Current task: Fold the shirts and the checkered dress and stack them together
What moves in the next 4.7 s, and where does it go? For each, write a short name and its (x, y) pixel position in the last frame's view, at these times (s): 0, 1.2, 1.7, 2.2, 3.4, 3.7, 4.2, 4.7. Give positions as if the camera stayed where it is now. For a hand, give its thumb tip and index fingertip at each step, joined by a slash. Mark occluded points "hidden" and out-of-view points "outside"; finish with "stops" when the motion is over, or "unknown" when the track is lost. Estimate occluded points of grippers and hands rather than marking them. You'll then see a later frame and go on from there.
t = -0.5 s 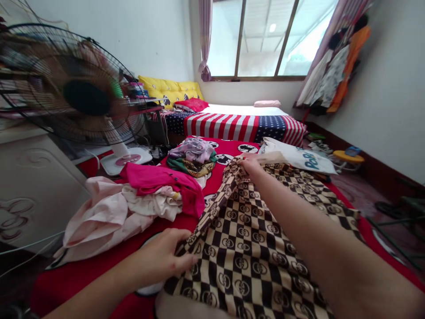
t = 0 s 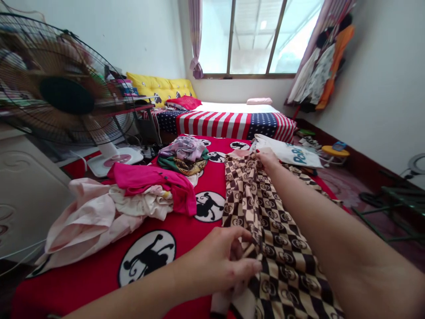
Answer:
brown checkered and red garment: (272, 235) (272, 233) (268, 218) (264, 214) (259, 205) (258, 201) (258, 203) (260, 204)
right hand: (254, 155)/(254, 155) (260, 196)/(256, 197) (259, 171)/(260, 169) unknown

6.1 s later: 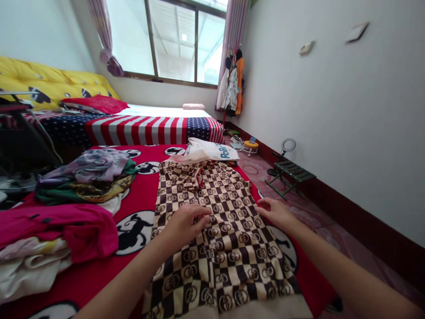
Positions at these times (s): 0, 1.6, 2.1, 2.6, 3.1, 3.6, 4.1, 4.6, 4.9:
brown checkered and red garment: (218, 235) (204, 234) (197, 231) (188, 230) (190, 220) (191, 218) (186, 217) (188, 217) (188, 226)
left hand: (210, 216)/(215, 215) (191, 197)/(188, 185) (188, 176)/(189, 176) (177, 185)/(176, 179) (179, 193)/(185, 184) (181, 189)/(180, 187) (175, 188)/(176, 184) (172, 189)/(171, 180) (173, 190)/(175, 182)
right hand: (256, 208)/(257, 205) (261, 277)/(255, 249) unknown

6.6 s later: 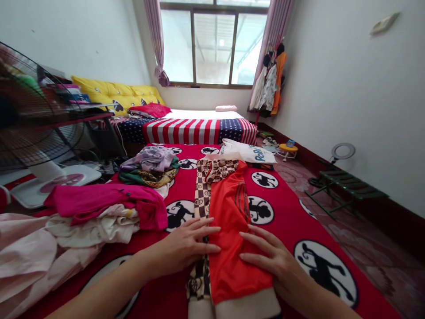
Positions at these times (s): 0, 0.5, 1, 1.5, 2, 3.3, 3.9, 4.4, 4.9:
brown checkered and red garment: (222, 226) (220, 233) (228, 207) (224, 209) (225, 209) (229, 210) (224, 206) (219, 204) (220, 196)
left hand: (198, 250)/(222, 251) outside (208, 190)/(210, 193) (211, 197)/(207, 185) (200, 224)/(208, 206) unknown

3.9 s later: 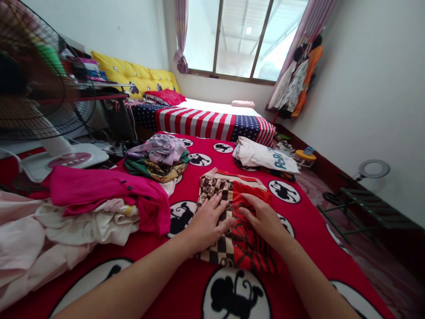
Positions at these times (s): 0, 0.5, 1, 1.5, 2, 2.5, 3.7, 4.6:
brown checkered and red garment: (236, 217) (230, 214) (232, 203) (228, 191) (236, 163) (249, 209) hidden hidden
left hand: (235, 217)/(231, 202) (203, 184)/(206, 188) (204, 187)/(207, 190) (196, 182)/(201, 181) (181, 176)/(188, 176) (194, 181)/(194, 178) (202, 187)/(201, 180) (204, 191)/(203, 183)
right hand: (242, 205)/(241, 194) (231, 263)/(220, 253) (225, 230)/(219, 224) (236, 191)/(231, 189) (255, 130)/(246, 134) (288, 207)/(289, 207) unknown

